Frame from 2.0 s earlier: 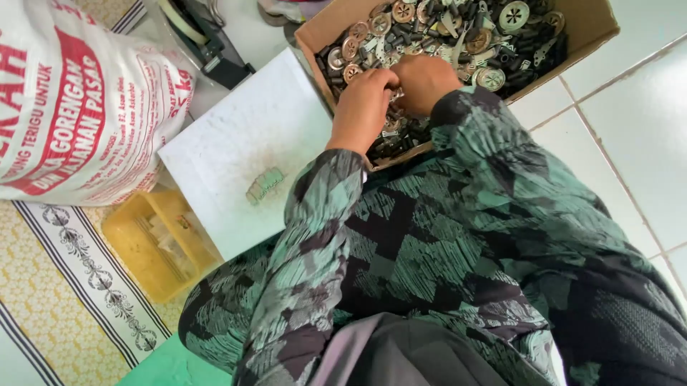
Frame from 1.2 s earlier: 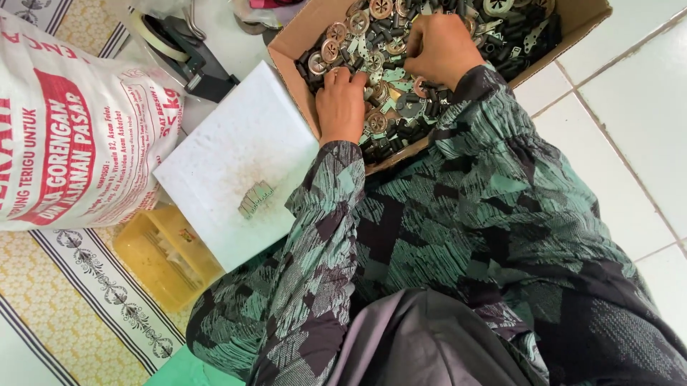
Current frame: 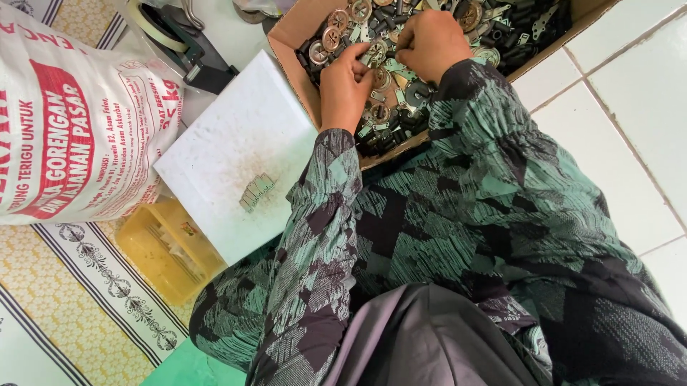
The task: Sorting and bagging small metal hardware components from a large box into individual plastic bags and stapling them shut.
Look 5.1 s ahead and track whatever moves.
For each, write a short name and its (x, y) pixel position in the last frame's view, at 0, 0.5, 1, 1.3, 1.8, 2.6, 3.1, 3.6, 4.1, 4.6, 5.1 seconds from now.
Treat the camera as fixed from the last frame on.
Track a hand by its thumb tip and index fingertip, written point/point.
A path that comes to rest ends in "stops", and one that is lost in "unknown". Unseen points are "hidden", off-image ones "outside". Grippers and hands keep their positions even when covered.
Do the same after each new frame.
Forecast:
small silver metal clip: hidden (364, 45) (305, 193) (284, 195) (252, 179) stops
small silver metal clip: hidden hidden (304, 204) (231, 202) (246, 185) stops
left hand: (369, 71)/(369, 43) (367, 54)/(366, 38) (292, 209)/(287, 194) (226, 205)/(220, 197) (241, 186)/(237, 182) (255, 197)/(234, 187) (225, 206)/(196, 188) (348, 99)/(347, 86) (356, 97)/(357, 96) (361, 97)/(362, 98) (356, 67)/(352, 74)
right hand: (397, 51)/(398, 50) (368, 42)/(368, 37) (305, 208)/(288, 197) (273, 204)/(267, 195) (238, 188)/(237, 190) (235, 200)/(239, 203) (263, 176)/(258, 168) (389, 56)/(390, 63) (393, 89)/(401, 86) (406, 70)/(409, 77) (386, 78)/(397, 78)

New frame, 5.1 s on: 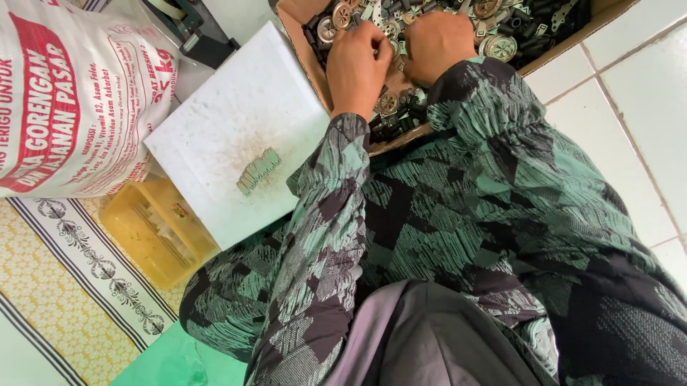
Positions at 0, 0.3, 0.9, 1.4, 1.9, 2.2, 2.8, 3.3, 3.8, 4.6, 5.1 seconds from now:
small silver metal clip: hidden hidden hidden hidden hidden hidden hidden (281, 123) (209, 173) (214, 177) (209, 180)
small silver metal clip: hidden (345, 3) (340, 5) (342, 7) (355, 10) (342, 17) (308, 36) (183, 185) (216, 180) (220, 180) (210, 184)
left hand: (383, 41)/(379, 48) (353, 13)/outside (345, 9)/(341, 1) (348, 14)/outside (357, 15)/(353, 7) (358, 14)/(353, 9) (308, 52)/(297, 36) (186, 188)/(183, 170) (209, 185)/(219, 167) (216, 187)/(229, 169) (211, 188)/(217, 173)
right hand: (408, 56)/(419, 58) (416, 49)/(421, 63) (383, 74)/(356, 64) (425, 15)/(434, 27) (410, 58)/(404, 53) (401, 53)/(408, 54) outside (287, 128)/(278, 114) (209, 182)/(199, 173) (217, 192)/(196, 177) (205, 183)/(192, 177)

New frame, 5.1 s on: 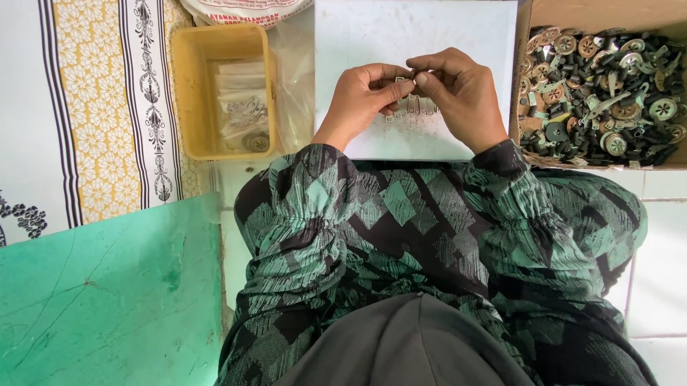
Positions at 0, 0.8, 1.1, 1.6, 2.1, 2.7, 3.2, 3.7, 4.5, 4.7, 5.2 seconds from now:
small silver metal clip: (413, 77) (416, 78) (410, 76) (399, 91) (398, 85) stops
small silver metal clip: (403, 81) hidden hidden (369, 69) (372, 76) (388, 79) (386, 68) (403, 67) (403, 82) (404, 82) (409, 83)
left hand: (412, 85)/(412, 77) (416, 85)/(419, 81) (409, 83)/(413, 81) (374, 72)/(380, 64) (377, 83)/(382, 70) (388, 85)/(393, 75) (382, 72)/(397, 57) (395, 66)/(401, 36) (402, 87)/(399, 75) (401, 87)/(398, 76) (400, 67)/(399, 55)
right hand: (419, 76)/(410, 62) (418, 73)/(417, 67) (410, 73)/(413, 71) (400, 79)/(401, 84) (404, 71)/(398, 74) (408, 75)/(402, 74) (407, 75)/(406, 71) (407, 56)/(408, 60) (414, 75)/(413, 73) (417, 72)/(416, 73) (433, 72)/(434, 73)

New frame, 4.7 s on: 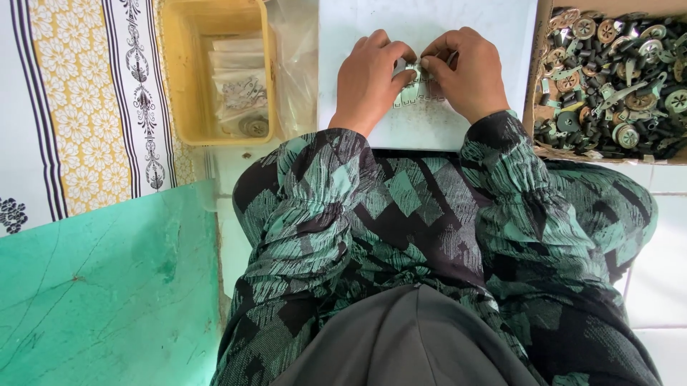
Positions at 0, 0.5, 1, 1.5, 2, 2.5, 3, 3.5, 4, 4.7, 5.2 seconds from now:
small silver metal clip: hidden hidden hidden hidden hidden hidden (634, 59) (622, 36) (433, 64) (426, 68) (426, 68)
small silver metal clip: hidden hidden hidden hidden hidden hidden (645, 35) (427, 36) (393, 40) (407, 55) (424, 67)
left hand: (412, 72)/(409, 60) (413, 51)/(413, 38) (553, 74)/(564, 49) (524, 81)/(528, 82) (524, 79)/(530, 74) (548, 93)/(558, 95) (650, 35)/(662, 29) (442, 40)/(434, 18) (399, 44)/(393, 12) (408, 54)/(413, 37) (426, 68)/(431, 37)
right hand: (429, 56)/(428, 58) (448, 57)/(448, 59) (613, 65)/(613, 62) (554, 96)/(552, 108) (553, 99)/(556, 109) (569, 92)/(572, 88) (643, 64)/(657, 50) (648, 33)/(658, 27) (445, 51)/(440, 48) (440, 48)/(435, 48) (430, 54)/(431, 62)

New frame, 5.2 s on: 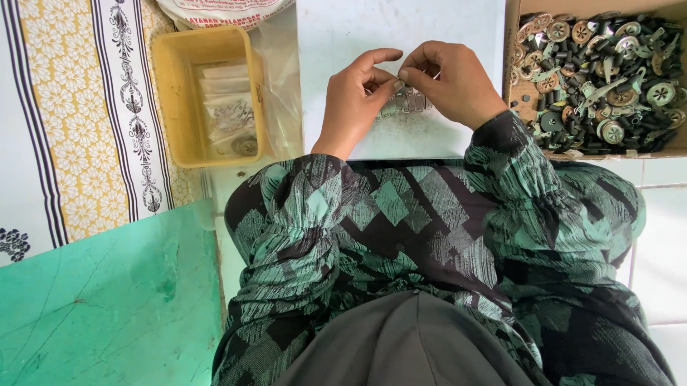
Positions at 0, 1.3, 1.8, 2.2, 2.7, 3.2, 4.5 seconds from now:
small silver metal clip: (399, 81) (419, 83) (425, 77) stops
left hand: (399, 83)/(401, 55) (388, 117)/(379, 66) (395, 61)/(397, 60) (571, 86)/(592, 47) (512, 81)/(508, 84) (540, 66)/(560, 56) (542, 65)/(553, 57)
right hand: (403, 71)/(405, 77) (422, 67)/(421, 69) (588, 38)/(593, 35) (583, 82)/(579, 71) (563, 110)/(550, 100) (552, 109)/(550, 119) (547, 75)/(552, 74)

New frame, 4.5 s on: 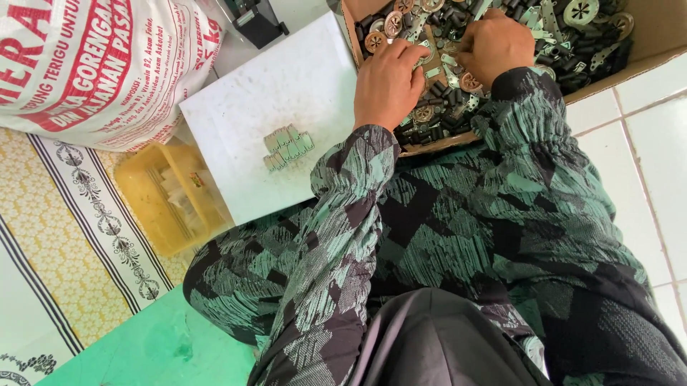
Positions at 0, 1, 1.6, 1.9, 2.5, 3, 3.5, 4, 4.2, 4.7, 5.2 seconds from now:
small silver metal clip: hidden (437, 54) (464, 31) (466, 36) (340, 162) (298, 139) (291, 137) (272, 158) (272, 158) hidden hidden
small silver metal clip: hidden (429, 57) (430, 55) (410, 77) (203, 179) (183, 168) (199, 166) (218, 169) (238, 153) (263, 158) (257, 162)
left hand: (416, 66)/(424, 53) (429, 60)/(423, 59) (423, 59)/(422, 53) (405, 77)/(405, 71) (228, 181)/(220, 177) (206, 168)/(183, 146) (220, 164)/(210, 144) (235, 165)/(215, 144) (217, 165)/(202, 144) (192, 167)/(179, 152) (250, 162)/(232, 150)
right hand: (458, 52)/(464, 48) (443, 56)/(440, 49) (468, 29)/(475, 12) (468, 30)/(477, 30) (345, 169)/(338, 152) (302, 131)/(298, 127) (291, 128)/(289, 123) (238, 143)/(247, 145) (254, 128)/(263, 130) (272, 139)/(273, 136) (270, 136)/(265, 132)

